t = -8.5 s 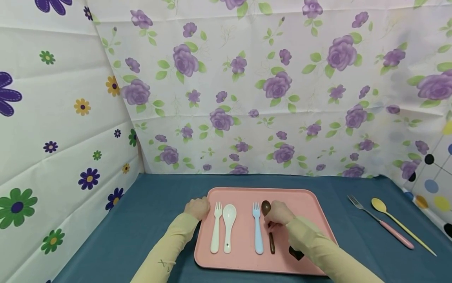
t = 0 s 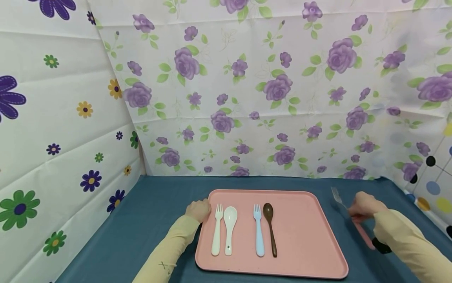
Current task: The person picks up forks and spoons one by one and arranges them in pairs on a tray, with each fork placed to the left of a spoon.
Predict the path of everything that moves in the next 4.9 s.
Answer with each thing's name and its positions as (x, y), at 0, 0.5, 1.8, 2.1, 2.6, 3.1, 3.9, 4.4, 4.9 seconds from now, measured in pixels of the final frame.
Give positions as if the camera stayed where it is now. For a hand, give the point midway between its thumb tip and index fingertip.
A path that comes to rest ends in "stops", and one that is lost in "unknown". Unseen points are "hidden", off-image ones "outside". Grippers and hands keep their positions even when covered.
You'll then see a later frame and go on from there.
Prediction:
metal fork with pink handle: (352, 216) (340, 214) (311, 220) (306, 224) (301, 226) stops
right hand: (348, 212) (335, 210) (306, 215) (301, 216) (295, 219) (293, 220) stops

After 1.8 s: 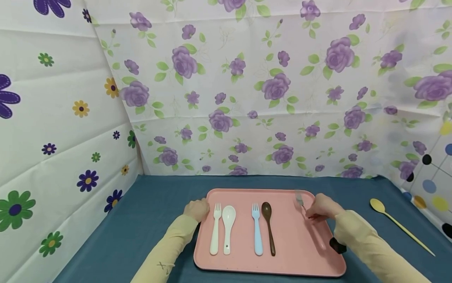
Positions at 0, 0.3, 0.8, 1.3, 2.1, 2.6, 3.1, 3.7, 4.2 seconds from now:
metal fork with pink handle: (309, 219) (304, 223) (299, 225) stops
right hand: (304, 214) (300, 215) (293, 218) (291, 219) (290, 222) (290, 223) (290, 222) (290, 222) (297, 214)

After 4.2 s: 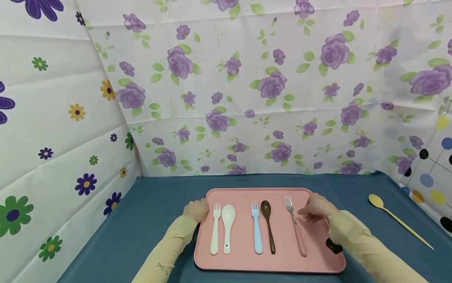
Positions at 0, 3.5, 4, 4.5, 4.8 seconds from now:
long yellow spoon: (398, 220) hidden hidden hidden (355, 216)

